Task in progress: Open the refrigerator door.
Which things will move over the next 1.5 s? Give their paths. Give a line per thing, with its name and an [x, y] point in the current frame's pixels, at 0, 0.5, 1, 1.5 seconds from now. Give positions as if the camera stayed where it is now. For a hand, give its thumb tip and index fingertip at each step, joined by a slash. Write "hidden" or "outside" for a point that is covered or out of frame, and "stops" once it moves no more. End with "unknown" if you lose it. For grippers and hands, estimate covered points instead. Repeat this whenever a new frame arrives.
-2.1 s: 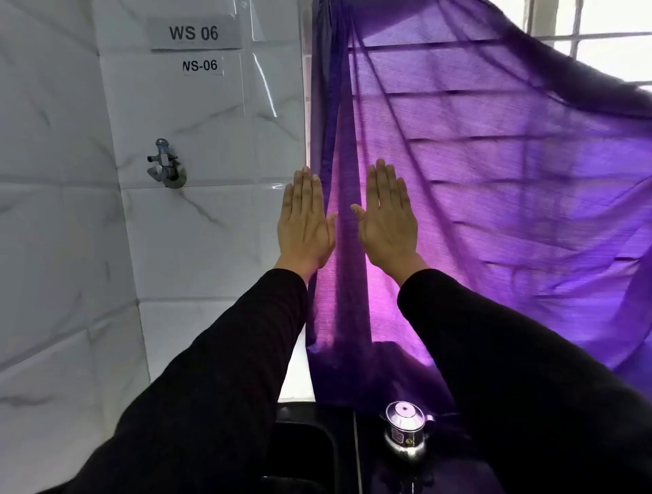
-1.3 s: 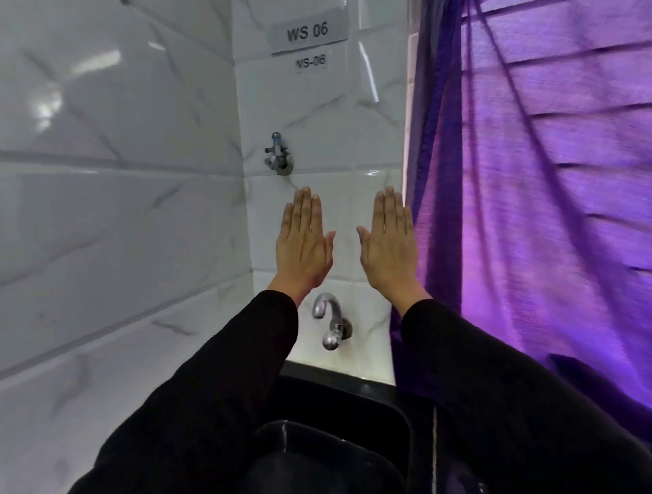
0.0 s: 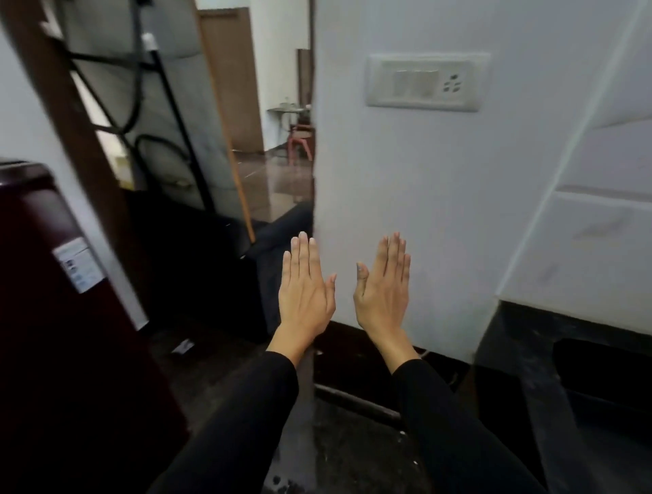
left hand: [330, 272]/[308, 243] [132, 334]/[96, 319] outside outside
right hand: [363, 260]/[387, 237] [181, 305]/[207, 281] [41, 350]/[77, 315] outside

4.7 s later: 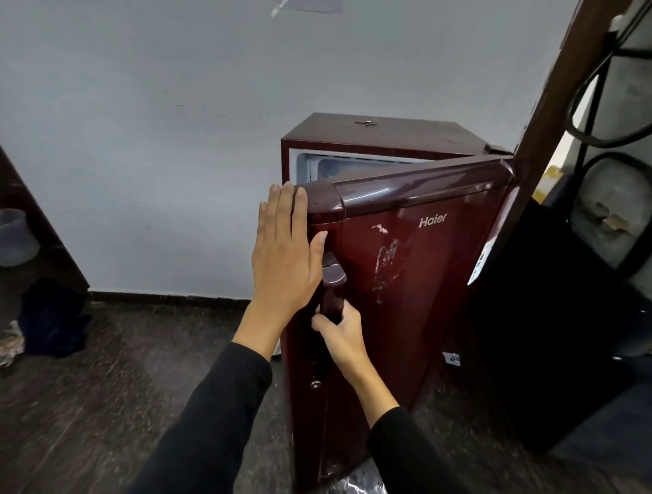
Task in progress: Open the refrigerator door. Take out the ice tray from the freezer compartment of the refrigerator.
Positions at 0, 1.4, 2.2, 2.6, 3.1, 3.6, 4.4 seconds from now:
maroon refrigerator door: [392, 300] [551, 400] [592, 366] stops
left hand: [319, 228]/[298, 190] [484, 328]/[481, 300] [557, 346]/[558, 306] [585, 352]/[586, 311] [607, 353]/[603, 313] [483, 306]/[461, 280] [338, 217]/[333, 219]
right hand: [313, 323]/[316, 317] outside [572, 358]/[618, 353] [624, 364]/outside [651, 370]/outside [548, 310]/[561, 297] [420, 208]/[423, 207]

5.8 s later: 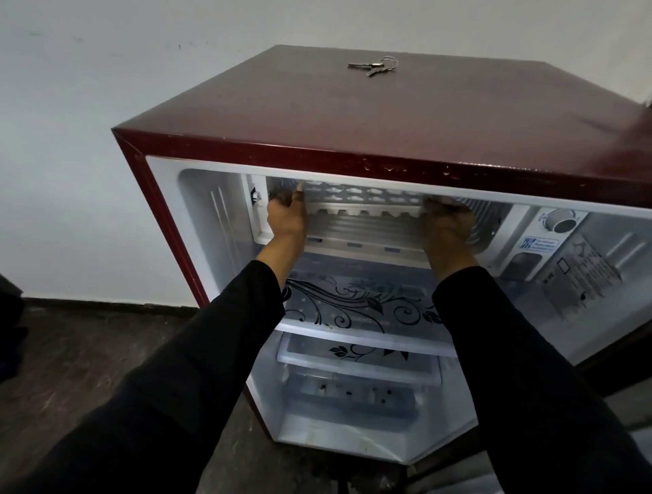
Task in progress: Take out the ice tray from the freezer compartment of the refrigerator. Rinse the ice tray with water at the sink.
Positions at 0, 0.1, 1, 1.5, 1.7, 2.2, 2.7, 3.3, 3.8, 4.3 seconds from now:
white plastic ice tray: [367, 201] [364, 198] [389, 410] hidden hidden hidden hidden hidden hidden hidden

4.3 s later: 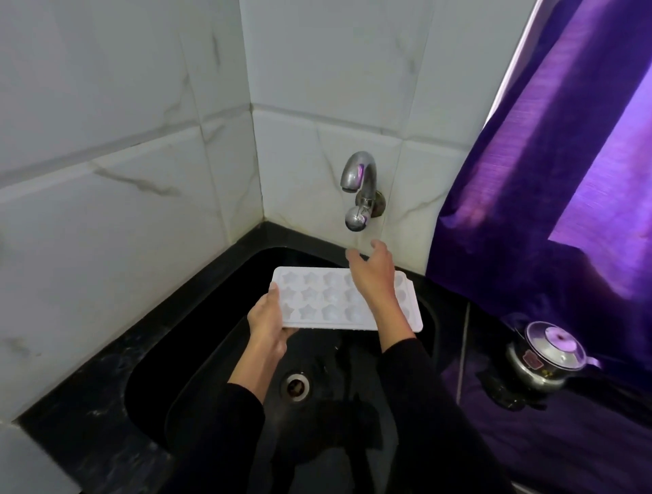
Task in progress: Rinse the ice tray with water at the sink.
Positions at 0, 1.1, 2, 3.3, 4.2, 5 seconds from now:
white plastic ice tray: [344, 298] [361, 289] [363, 294] [331, 339] [367, 324] [334, 305]
left hand: [276, 284]/[287, 289] [295, 277]/[310, 278] [293, 292]/[309, 295] [271, 326]/[290, 347] [309, 320]/[323, 316] [277, 301]/[287, 293]
right hand: [351, 250]/[373, 239] [348, 203]/[362, 220] [304, 295]/[318, 269] [349, 335]/[370, 320] [304, 320]/[306, 301] [333, 295]/[350, 274]

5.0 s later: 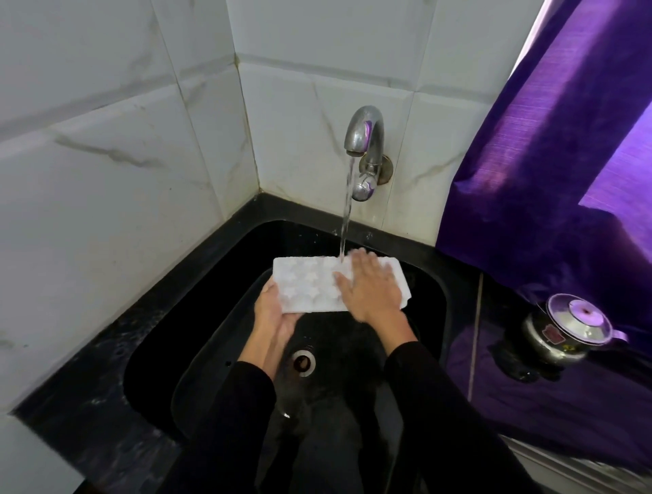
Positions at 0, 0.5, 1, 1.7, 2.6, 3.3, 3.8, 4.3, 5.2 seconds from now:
white plastic ice tray: [339, 283] [338, 286] [326, 319] [349, 322] [377, 304] [392, 290] [356, 295] [316, 292] [298, 268]
left hand: [278, 280]/[289, 272] [272, 285]/[282, 274] [265, 322]/[281, 318] [285, 312]/[293, 311] [308, 289]/[321, 289] [332, 263]/[346, 269] [294, 277]/[304, 281] [244, 282]/[258, 286] [231, 267]/[245, 270]
right hand: [338, 273]/[355, 249] [305, 284]/[326, 253] [359, 339]/[365, 305] [397, 297]/[418, 313] [445, 308]/[446, 305] [461, 304]/[457, 303] [423, 297]/[424, 296] [385, 283]/[386, 281] [366, 247]/[365, 253]

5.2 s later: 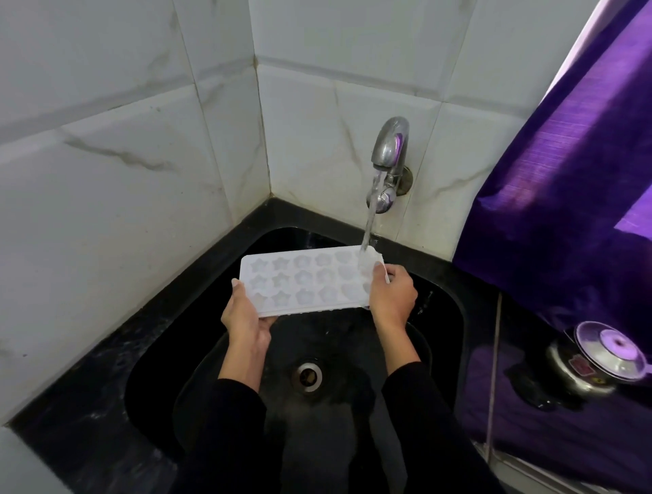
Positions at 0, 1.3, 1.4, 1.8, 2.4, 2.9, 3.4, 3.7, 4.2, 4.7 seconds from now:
white plastic ice tray: [312, 280] [352, 289] [351, 296] [347, 348] [346, 398] stops
left hand: [242, 277]/[256, 280] [282, 279]/[294, 282] [277, 287]/[290, 289] [261, 342]/[280, 343] [255, 385]/[286, 387] [254, 385]/[286, 396] [249, 385]/[281, 401] [249, 383]/[279, 401] [251, 381]/[280, 396] [250, 381]/[276, 396]
right hand: [383, 262]/[381, 268] [387, 199]/[383, 216] [398, 218]/[397, 236] [430, 315]/[414, 343] [442, 385]/[417, 394] [450, 387]/[425, 409] [456, 397]/[423, 358] [451, 402]/[406, 363] [446, 399]/[409, 370] [439, 402]/[406, 376]

